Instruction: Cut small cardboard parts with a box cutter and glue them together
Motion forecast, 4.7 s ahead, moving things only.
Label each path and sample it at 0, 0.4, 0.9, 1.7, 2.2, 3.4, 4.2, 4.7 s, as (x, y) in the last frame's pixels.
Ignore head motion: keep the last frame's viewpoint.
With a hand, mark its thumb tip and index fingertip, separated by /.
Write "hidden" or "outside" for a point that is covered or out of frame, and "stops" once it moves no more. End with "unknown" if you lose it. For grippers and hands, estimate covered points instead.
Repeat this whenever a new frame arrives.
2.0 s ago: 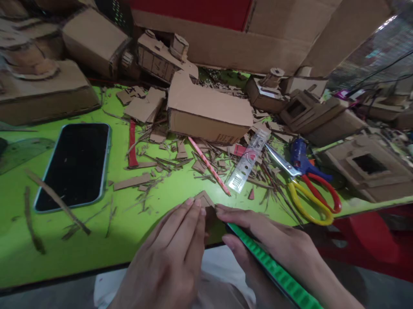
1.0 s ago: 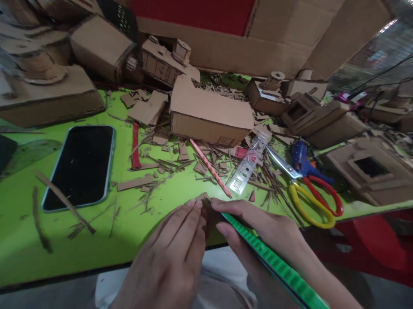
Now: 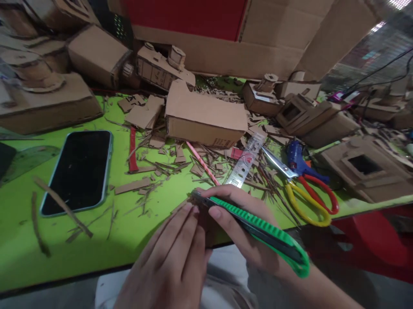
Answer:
green box cutter: (255, 227) (259, 242) (270, 265) (275, 275) (291, 265) (257, 263) (263, 271) (264, 258)
left hand: (198, 255)/(206, 228) (194, 251)/(203, 227) (185, 258)/(204, 226) (195, 257)/(203, 223) (187, 251)/(205, 219) (189, 257)/(203, 227) (181, 254)/(200, 224) (189, 253)/(202, 229)
right hand: (212, 208)/(203, 198) (212, 214)/(201, 204) (222, 230)/(210, 218) (231, 248)/(219, 232) (242, 239)/(233, 225) (213, 224)/(204, 215) (229, 244)/(216, 232) (211, 226)/(201, 210)

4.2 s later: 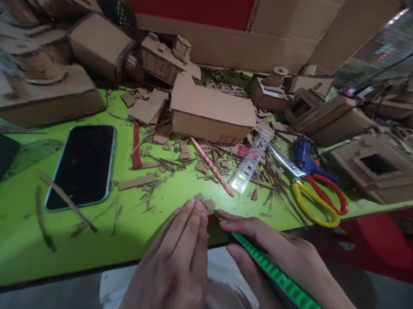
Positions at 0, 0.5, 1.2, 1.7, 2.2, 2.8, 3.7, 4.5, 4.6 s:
green box cutter: (272, 273) (273, 259) (274, 273) (272, 242) (266, 245) (261, 271) (276, 246) (279, 264) (279, 271)
left hand: (187, 252)/(206, 222) (195, 252)/(207, 227) (190, 246)/(207, 219) (211, 258)/(216, 229) (197, 251)/(210, 224) (198, 250)/(208, 216) (199, 266)/(213, 235) (195, 259)/(210, 222) (192, 259)/(210, 221)
right hand: (235, 244)/(223, 231) (217, 225)/(207, 208) (230, 243)/(217, 231) (224, 213)/(216, 203) (215, 215)/(207, 202) (226, 235)/(214, 221) (229, 216)/(221, 205) (227, 224)/(215, 213) (232, 231)/(219, 219)

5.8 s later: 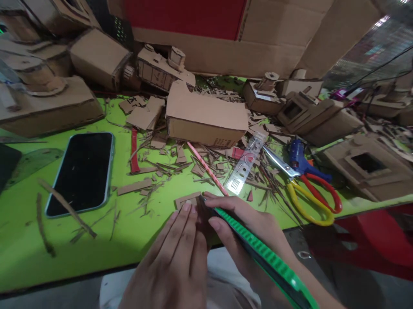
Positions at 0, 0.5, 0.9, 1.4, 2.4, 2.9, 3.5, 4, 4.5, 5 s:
green box cutter: (259, 250) (255, 277) (275, 265) (280, 241) (259, 251) (255, 270) (281, 272) (273, 250) (269, 250) (278, 247)
small rectangular cardboard piece: (191, 209) (193, 209) (191, 210) (186, 194) (187, 204) (190, 203) (191, 203) (175, 182) (183, 204) (188, 188)
left hand: (187, 263)/(204, 229) (192, 260)/(206, 225) (210, 259)/(207, 227) (156, 236)/(195, 197) (187, 251)/(200, 216) (182, 247)/(202, 210) (186, 239)/(202, 207) (171, 180)/(173, 167) (178, 189)/(176, 177) (174, 220)/(193, 200)
right hand: (213, 217)/(205, 208) (229, 245)/(214, 234) (225, 230)/(217, 215) (223, 209)/(216, 200) (215, 217)/(205, 206) (224, 238)/(211, 222) (229, 231)/(220, 221) (224, 212)/(217, 201) (218, 217)/(214, 207) (226, 211)/(223, 203)

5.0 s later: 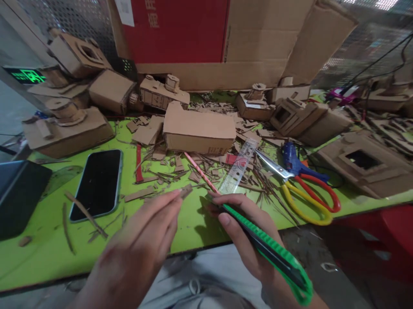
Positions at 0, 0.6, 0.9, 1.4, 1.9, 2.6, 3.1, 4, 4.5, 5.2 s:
green box cutter: (263, 243) (249, 235) (255, 237) (238, 248) (253, 273) (248, 242) (252, 266) (271, 250) (274, 252) (277, 254)
small rectangular cardboard piece: (183, 193) (189, 211) (192, 210) (190, 210) (193, 211) (188, 209) (191, 209) (179, 212) (180, 211) (181, 203)
left hand: (171, 220)/(187, 203) (193, 243)/(201, 224) (193, 239)/(203, 222) (187, 246)/(202, 226) (186, 246)/(202, 214) (184, 248)/(202, 220) (189, 244)/(202, 216) (164, 203)/(166, 198) (165, 197)/(169, 193) (167, 201)/(166, 199)
right hand: (217, 213)/(215, 205) (208, 208)/(202, 201) (208, 216)/(203, 208) (200, 214)/(188, 209) (217, 239)/(204, 232) (202, 215)/(195, 207) (214, 228)/(202, 224) (224, 212)/(213, 206) (226, 215)/(217, 209) (231, 217)/(221, 208)

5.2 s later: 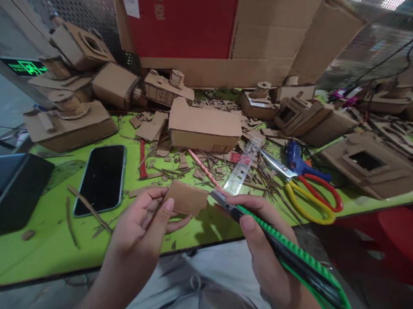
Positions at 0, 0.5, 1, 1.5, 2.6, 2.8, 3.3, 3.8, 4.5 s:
green box cutter: (287, 251) (270, 250) (273, 258) (263, 252) (259, 252) (258, 258) (268, 268) (291, 280) (296, 249)
small rectangular cardboard piece: (187, 199) (195, 202) (200, 205) (203, 207) (200, 207) (202, 208) (204, 211) (211, 211) (201, 210)
left hand: (174, 198)/(171, 195) (190, 243)/(206, 222) (191, 224)/(197, 210) (187, 236)/(195, 232) (185, 237)/(195, 226) (185, 239)/(196, 227) (184, 240)/(197, 221) (188, 245)/(208, 222) (197, 252)/(212, 225)
right hand: (239, 214)/(229, 204) (223, 216)/(216, 209) (215, 225)/(208, 215) (204, 238)/(194, 222) (204, 235)/(193, 221) (204, 231)/(193, 223) (215, 237)/(203, 231) (225, 251)/(215, 238) (241, 215)/(232, 212)

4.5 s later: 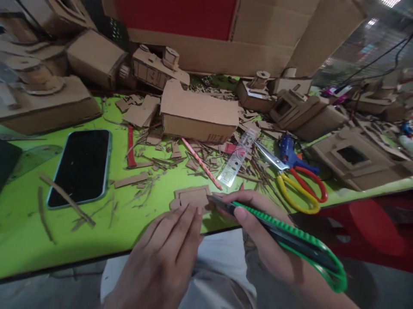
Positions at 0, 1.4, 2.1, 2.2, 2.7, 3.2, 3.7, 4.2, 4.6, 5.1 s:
green box cutter: (287, 238) (257, 237) (291, 236) (291, 233) (283, 242) (219, 208) (201, 199) stops
small rectangular cardboard piece: (193, 201) (201, 199) (191, 201) (185, 192) (183, 207) (186, 180) (185, 134) (185, 145) (185, 152) (187, 162)
left hand: (188, 243)/(204, 216) (196, 238)/(207, 217) (187, 220)/(199, 197) (175, 209)/(186, 189) (175, 189)/(178, 182) (176, 168)/(178, 166) (203, 121)/(194, 126) (198, 139)/(195, 135) (202, 144)/(199, 139) (202, 159)/(201, 149)
right hand: (235, 205)/(225, 203) (214, 205)/(203, 202) (243, 205)/(227, 200) (241, 202)/(228, 195) (231, 207)/(222, 196) (232, 183)/(210, 169) (196, 137)/(195, 145) (197, 145)/(199, 150) (199, 142)/(198, 147) (201, 152)/(202, 153)

